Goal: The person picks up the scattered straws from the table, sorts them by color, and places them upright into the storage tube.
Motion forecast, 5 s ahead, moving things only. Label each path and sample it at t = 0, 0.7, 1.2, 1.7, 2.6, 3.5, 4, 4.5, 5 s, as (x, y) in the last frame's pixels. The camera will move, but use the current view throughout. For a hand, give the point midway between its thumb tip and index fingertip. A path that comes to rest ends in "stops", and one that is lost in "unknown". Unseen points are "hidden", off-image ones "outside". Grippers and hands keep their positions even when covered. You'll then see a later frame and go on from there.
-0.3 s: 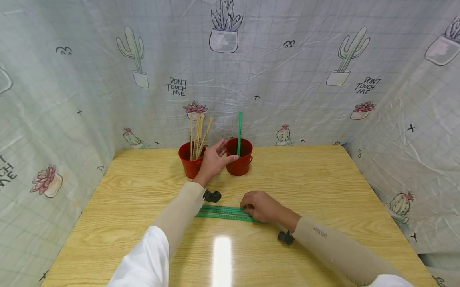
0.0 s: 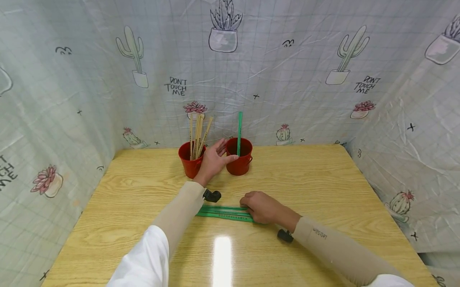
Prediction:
green wrapped straw: (232, 209) (238, 202) (249, 158) (258, 118) (243, 134) stops
green wrapped straw: (232, 213) (232, 213) (232, 213) (232, 213) (232, 213) (234, 214) (235, 208) (237, 210) (240, 200)
right hand: (243, 209) (255, 201) (253, 169) (251, 137) (246, 158) (244, 215) (248, 214) (255, 214) (258, 201)

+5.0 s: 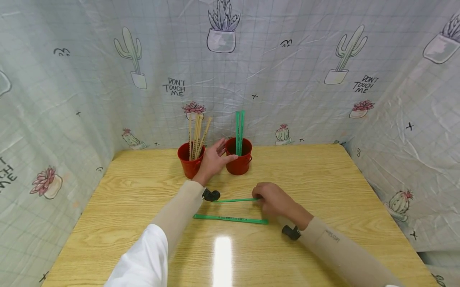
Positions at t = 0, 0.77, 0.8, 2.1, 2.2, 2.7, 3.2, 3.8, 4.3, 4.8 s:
green wrapped straw: (239, 200) (254, 124) (253, 122) (250, 137) stops
green wrapped straw: (231, 219) (231, 219) (231, 219) (231, 219) (231, 219) (230, 218) (229, 224) (232, 210) (254, 135) (258, 116)
right hand: (257, 201) (248, 142) (248, 140) (244, 202) (244, 210) (241, 221) (244, 222) (250, 211) (255, 152) (250, 136)

